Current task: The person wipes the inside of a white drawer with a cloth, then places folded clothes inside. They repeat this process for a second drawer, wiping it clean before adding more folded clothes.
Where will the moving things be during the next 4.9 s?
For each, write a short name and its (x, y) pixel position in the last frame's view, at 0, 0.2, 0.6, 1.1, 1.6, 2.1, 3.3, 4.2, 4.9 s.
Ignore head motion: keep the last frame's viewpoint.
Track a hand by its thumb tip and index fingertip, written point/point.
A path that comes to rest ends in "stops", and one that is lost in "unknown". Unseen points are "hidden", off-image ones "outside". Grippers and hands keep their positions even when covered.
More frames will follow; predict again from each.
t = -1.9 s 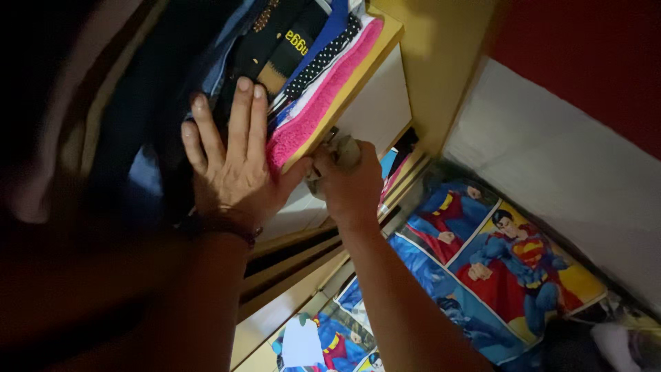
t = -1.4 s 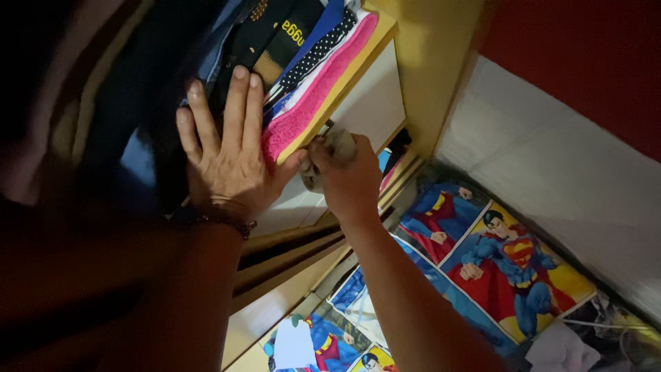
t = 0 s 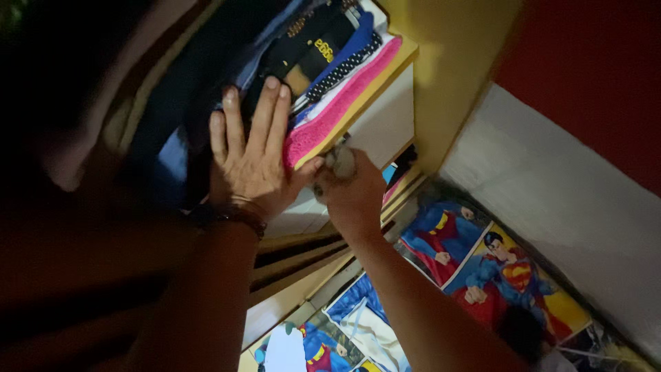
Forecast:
crumpled grey-beige cleaning cloth: (337, 166) (353, 152) (357, 145) (414, 103) (384, 138) (362, 133) (362, 119) (355, 144) (381, 131)
left hand: (318, 164)/(282, 91) (319, 162)/(285, 90) (318, 161)/(286, 91) (324, 158)/(289, 89) (325, 156)/(291, 88) (312, 154)/(295, 98) (303, 152)/(317, 120) (306, 161)/(314, 126) (307, 168)/(312, 134)
right hand: (324, 163)/(338, 153) (337, 151)/(345, 148) (343, 146)/(347, 141) (395, 113)/(417, 99) (372, 146)/(361, 137) (351, 140)/(349, 148) (349, 110)/(349, 99) (363, 134)/(361, 119) (355, 138)/(366, 112)

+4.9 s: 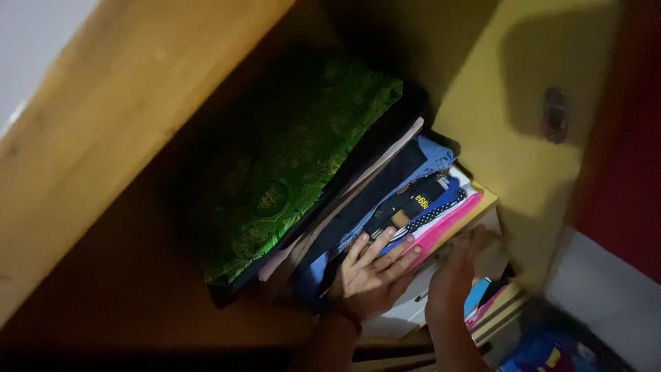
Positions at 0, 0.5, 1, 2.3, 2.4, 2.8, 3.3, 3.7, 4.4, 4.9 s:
crumpled grey-beige cleaning cloth: (477, 249) (452, 220) (431, 259) (480, 223) (480, 234) (481, 217) (439, 258) (396, 314) (413, 293) (442, 348)
left hand: (411, 276)/(417, 250) (399, 273)/(404, 248) (400, 268)/(408, 243) (399, 272)/(409, 247) (400, 274)/(409, 249) (398, 272)/(405, 245) (404, 274)/(411, 246) (407, 276)/(414, 249) stops
right hand: (453, 253)/(462, 232) (450, 235)/(442, 224) (429, 262)/(433, 247) (457, 233)/(467, 226) (461, 232)/(472, 227) (457, 237)/(472, 221) (439, 272)/(443, 255) (396, 321)/(395, 305) (397, 306)/(396, 288) (445, 328)/(439, 333)

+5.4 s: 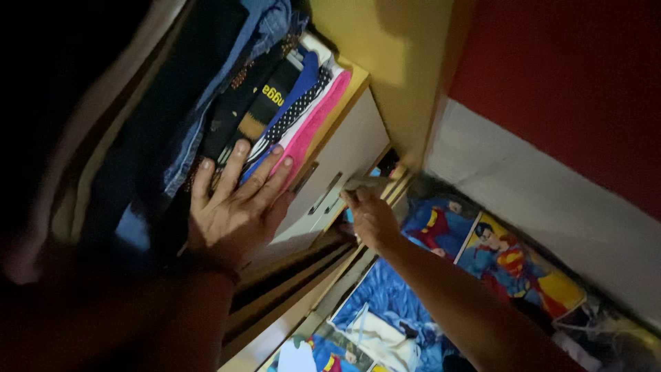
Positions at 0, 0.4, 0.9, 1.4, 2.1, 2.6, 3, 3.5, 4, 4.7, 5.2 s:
crumpled grey-beige cleaning cloth: (364, 189) (350, 205) (380, 167) (319, 239) (350, 195) (356, 155) (318, 189) (341, 152) (346, 146) (327, 166) (331, 171)
right hand: (355, 209)/(344, 187) (354, 230)/(333, 208) (377, 185)/(378, 181) (318, 223)/(315, 224) (340, 199)/(331, 195) (330, 175)/(343, 159) (324, 186)/(315, 183) (346, 151)/(333, 145) (338, 137)/(339, 138) (334, 147)/(329, 143) (340, 147)/(341, 138)

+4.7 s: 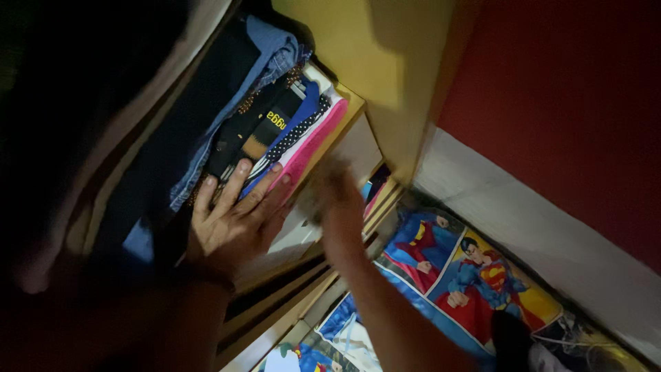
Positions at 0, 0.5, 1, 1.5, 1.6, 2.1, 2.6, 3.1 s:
crumpled grey-beige cleaning cloth: (324, 186) (327, 191) (331, 183) (335, 185) (349, 151) (347, 165) (336, 189) (340, 161)
right hand: (332, 169)/(326, 164) (337, 168)/(338, 160) (342, 162)/(339, 161) (334, 172)/(334, 175) (347, 152)/(349, 155) (350, 155)/(350, 151) (346, 171)/(341, 171) (350, 145)/(348, 144)

